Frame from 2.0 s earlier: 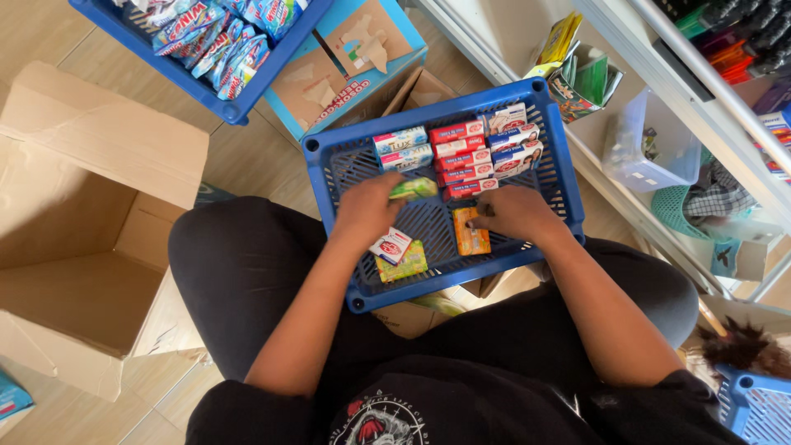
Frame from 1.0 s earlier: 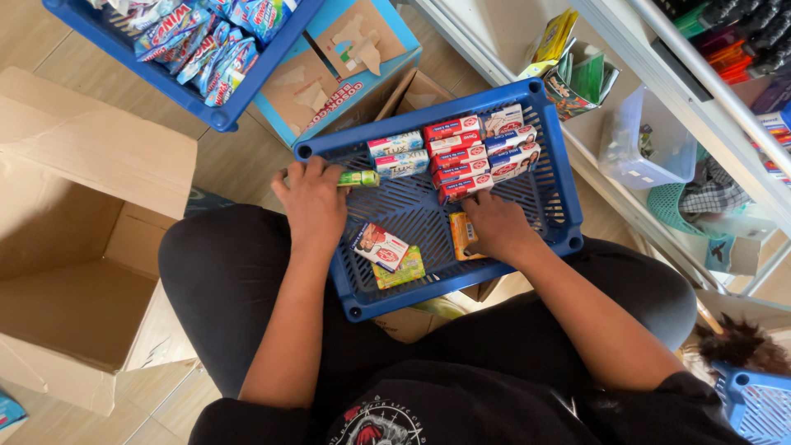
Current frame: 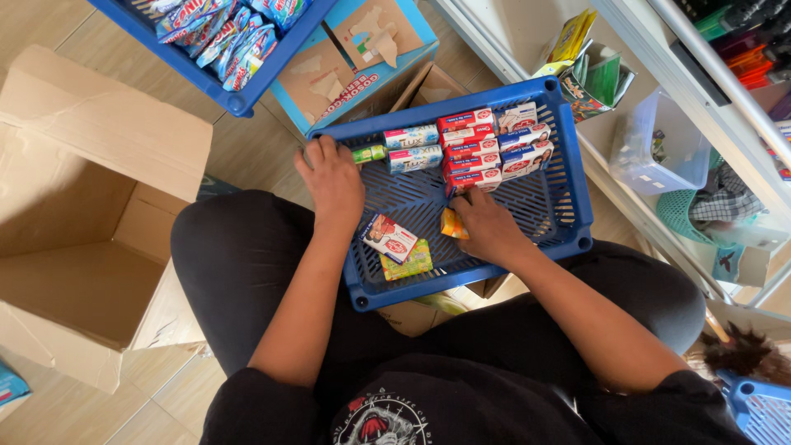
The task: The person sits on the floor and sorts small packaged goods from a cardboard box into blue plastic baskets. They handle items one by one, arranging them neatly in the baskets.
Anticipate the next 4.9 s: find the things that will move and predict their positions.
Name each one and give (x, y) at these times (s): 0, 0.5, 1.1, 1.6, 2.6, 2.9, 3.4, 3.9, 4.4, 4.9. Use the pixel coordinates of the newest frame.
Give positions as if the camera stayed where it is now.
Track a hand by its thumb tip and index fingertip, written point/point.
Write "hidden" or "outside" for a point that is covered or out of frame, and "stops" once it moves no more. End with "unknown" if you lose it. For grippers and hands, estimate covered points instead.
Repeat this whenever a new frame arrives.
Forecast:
green floral soap bar: (367, 155) (363, 176) stops
orange soap bar: (455, 224) (453, 239) (468, 217) (465, 214) (464, 186) (442, 210) (461, 220) (460, 233) (463, 233) (468, 232)
red and white soap box: (391, 237) (391, 237) (411, 212) (432, 213) (440, 214) (419, 194) (458, 196) (452, 214) stops
light blue Lux soap bar: (410, 137) (410, 137) (410, 137) (410, 137) (410, 137) (410, 137) (410, 137) (410, 137) (428, 149) (407, 143)
light blue Lux soap bar: (415, 158) (415, 158) (415, 158) (415, 158) (415, 158) (415, 158) (445, 189) (441, 176) (444, 168) (424, 160)
left hand: (353, 162)/(343, 152) (389, 224)/(387, 192) (414, 235)/(393, 204) (422, 212)/(434, 217) (438, 224)/(433, 199) (435, 220)/(424, 194) (426, 236)/(419, 183) (413, 189)/(415, 171) (417, 182)/(418, 139) (416, 179)/(397, 143)
right hand: (459, 241)/(453, 204) (457, 250)/(456, 221) (469, 225)/(461, 203) (473, 216)/(457, 194) (472, 190)/(466, 169) (447, 230)/(449, 195) (463, 239)/(449, 202) (466, 251)/(452, 212) (472, 250)/(460, 212) (480, 248)/(463, 208)

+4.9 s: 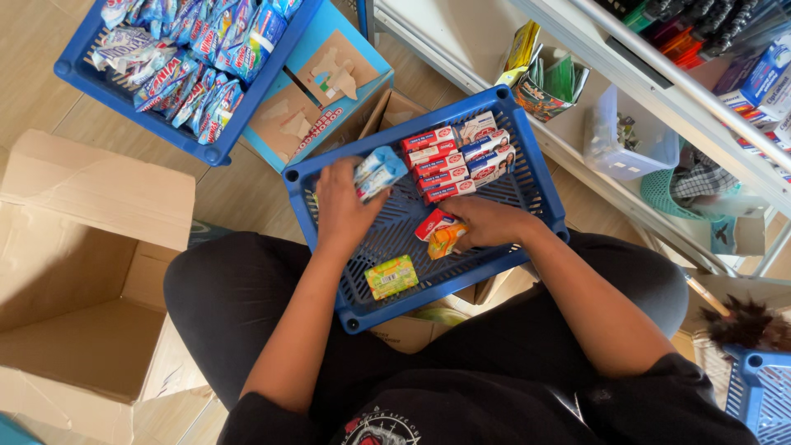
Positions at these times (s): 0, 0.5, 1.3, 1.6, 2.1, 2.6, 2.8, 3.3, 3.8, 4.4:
green floral soap bar: (338, 202) (338, 202) (338, 202) (338, 202) (338, 202) (338, 202) (330, 192) (330, 187) hidden hidden
orange soap bar: (446, 240) (471, 209) (554, 175) (543, 184) (465, 196) (379, 185) (380, 178) (375, 172) (368, 181) (373, 184)
red and white soap box: (433, 225) (459, 194) (549, 152) (534, 162) (462, 175) (373, 170) (375, 164) (369, 160) (369, 162) (361, 164)
light blue Lux soap bar: (373, 164) (451, 239) (450, 213) stops
light blue Lux soap bar: (382, 179) (454, 254) (453, 229) stops
left hand: (388, 197)/(364, 166) (442, 265)/(439, 235) (444, 242)/(436, 204) (442, 243)/(432, 205) (440, 252)/(434, 211) (397, 232)/(377, 198) (362, 210)/(352, 185) (363, 197)/(343, 175) (374, 196)/(354, 177) (376, 192)/(357, 179)
right hand: (460, 254)/(439, 218) (482, 218)/(472, 184) (553, 193)/(561, 154) (549, 194)/(550, 157) (468, 212)/(469, 172) (394, 193)/(381, 161) (395, 184)/(378, 155) (395, 176)/(381, 151) (376, 173)/(375, 160) (370, 168)/(366, 157)

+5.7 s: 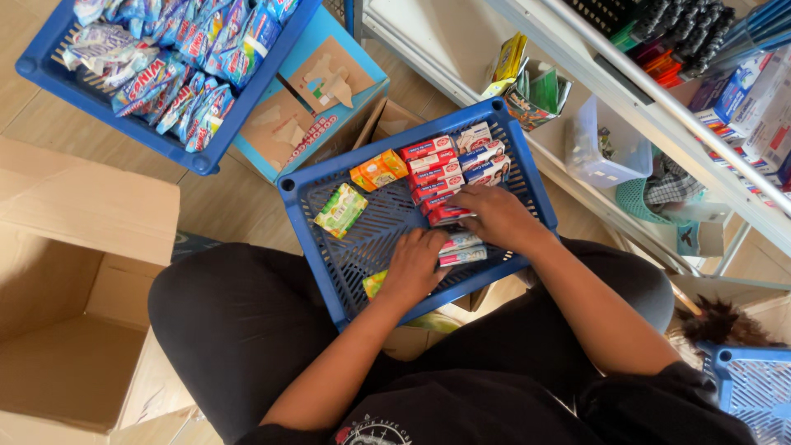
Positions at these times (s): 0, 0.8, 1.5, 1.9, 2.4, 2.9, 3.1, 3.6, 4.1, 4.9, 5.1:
green floral soap bar: (341, 210) (341, 210) (341, 210) (341, 210) (341, 210) (360, 207) (367, 206) (383, 203) (394, 231) (409, 268) (408, 280)
orange soap bar: (378, 169) (378, 169) (378, 169) (379, 177) (279, 179) (291, 180) (296, 184) (373, 200) (392, 230) (422, 276) (418, 286)
yellow-green soap bar: (374, 284) (374, 284) (374, 284) (374, 284) (373, 290) (327, 220) (342, 226) (408, 200) (399, 195) (399, 258) (398, 267)
light blue Lux soap bar: (462, 241) (451, 225) stops
light blue Lux soap bar: (463, 256) (457, 240) (464, 240) stops
left hand: (446, 267)/(445, 237) (448, 256)/(433, 255) (402, 206)/(386, 192) (362, 180)/(360, 166) (286, 186)/(272, 177) (292, 189)/(279, 186) (296, 192)/(283, 188) (372, 207)/(362, 205) (371, 215)/(373, 195) (403, 251)/(416, 237) (404, 260)/(407, 233)
right hand: (462, 223)/(451, 203) (476, 238)/(470, 211) (483, 230)/(475, 198) (409, 262)/(401, 240) (389, 291)/(374, 269) (350, 225)/(326, 202) (365, 245)/(347, 210) (391, 215)/(390, 189) (382, 215)/(398, 177) (424, 275)/(386, 211) (423, 272)/(390, 242)

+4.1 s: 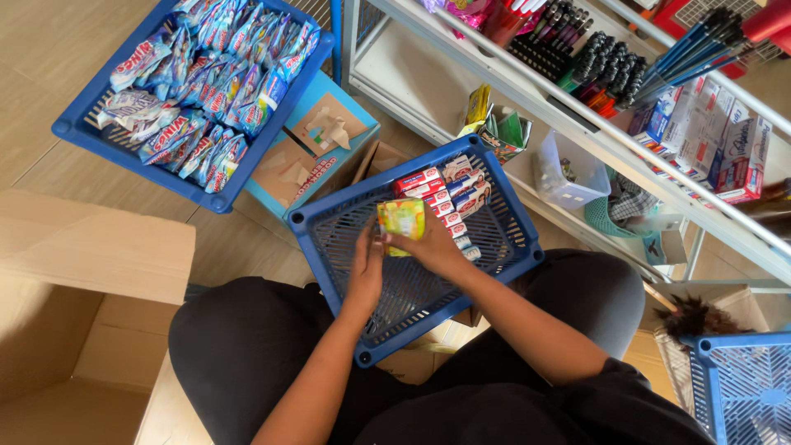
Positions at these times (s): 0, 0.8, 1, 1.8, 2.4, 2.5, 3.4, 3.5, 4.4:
blue plastic basket: (415, 247) (415, 247) (415, 247) (415, 247) (426, 246) (432, 247) (354, 181) (348, 171) (366, 179)
green floral soap bar: (397, 256) (414, 292) (417, 301) (313, 152) (237, 44) stops
orange soap bar: (394, 257) (427, 299) (426, 307) (477, 237) (259, 56) stops
yellow-green soap bar: (402, 222) (404, 282) (406, 289) (469, 221) (223, 39) stops
left hand: (377, 242)/(377, 224) (409, 273)/(419, 261) (410, 283)/(410, 259) (391, 252)/(401, 242) (352, 239)/(338, 222) (332, 238)/(307, 226) (262, 216)/(256, 228) (264, 214)/(262, 223) (296, 236)/(277, 247)
right hand: (389, 240)/(400, 206) (433, 291)/(396, 232) (431, 289)/(400, 262) (489, 225)/(470, 203) (506, 215)/(516, 173) (516, 212)/(533, 190) (440, 119)/(442, 113) (429, 112)/(429, 108) (462, 136)/(468, 102)

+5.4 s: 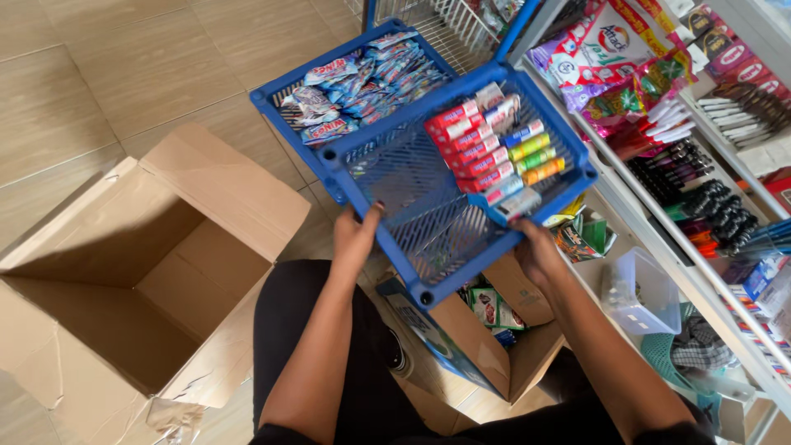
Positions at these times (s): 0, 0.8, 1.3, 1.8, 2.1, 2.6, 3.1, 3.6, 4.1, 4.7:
blue plastic basket: (457, 183) (361, 117) (374, 128) stops
small brown cardboard box: (488, 321) (488, 321) (481, 283) (480, 281) (475, 284) (467, 293) (468, 291) (483, 288) stops
yellow and white Nuvo soap bar: hidden hidden hidden (468, 240) (468, 240) (468, 240) (468, 240) (468, 240) (461, 240) (424, 272)
green floral soap bar: hidden hidden (441, 246) (441, 246) (441, 246) (441, 246) (441, 246) (441, 246) (441, 246) (430, 218)
left hand: (373, 208)/(373, 206) (359, 193)/(303, 174) (467, 302)/(461, 279) (474, 315)/(455, 288) (489, 292)/(473, 274) (441, 335)/(433, 309) (442, 346)/(433, 308) (445, 255)/(440, 244) (422, 253)/(422, 238) (431, 238)/(433, 213)
right hand: (513, 225)/(508, 219) (471, 255)/(467, 242) (475, 312)/(484, 276) (537, 270)/(549, 256) (532, 266)/(541, 265) (534, 268)/(537, 255) (535, 268)/(538, 256) (476, 273)/(478, 257) (452, 253)/(471, 242) (429, 291)/(432, 269)

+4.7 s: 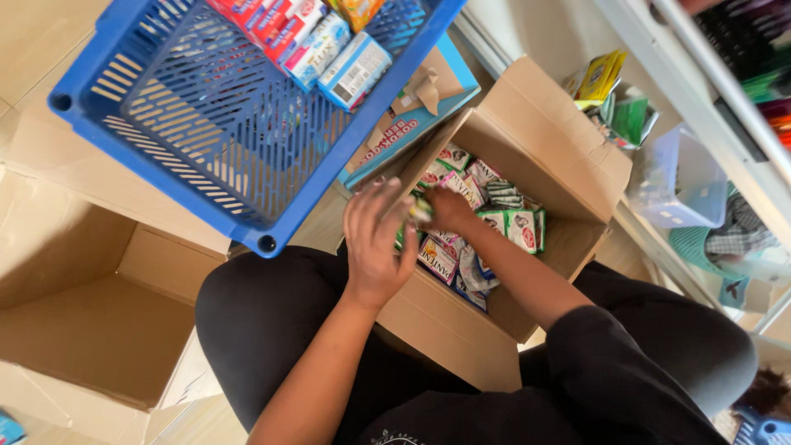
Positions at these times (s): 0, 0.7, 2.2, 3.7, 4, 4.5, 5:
yellow and white Nuvo soap bar: (418, 210) (332, 68) (170, 107) stops
green floral soap bar: (408, 166) (349, 127) (295, 141) stops
bunch of shampoo sachets: (476, 229) (476, 229) (472, 228) (480, 224) (481, 221) (477, 212) (478, 223)
left hand: (407, 221)/(402, 192) (370, 192)/(327, 154) (446, 252)/(439, 213) (437, 261)/(433, 205) (435, 260)/(429, 215) stops
right hand: (426, 232)/(426, 204) (393, 136)/(372, 81) (459, 256)/(463, 238) (465, 221)/(477, 198) (447, 244)/(438, 230) (436, 270)/(420, 256) (508, 248)/(501, 235)

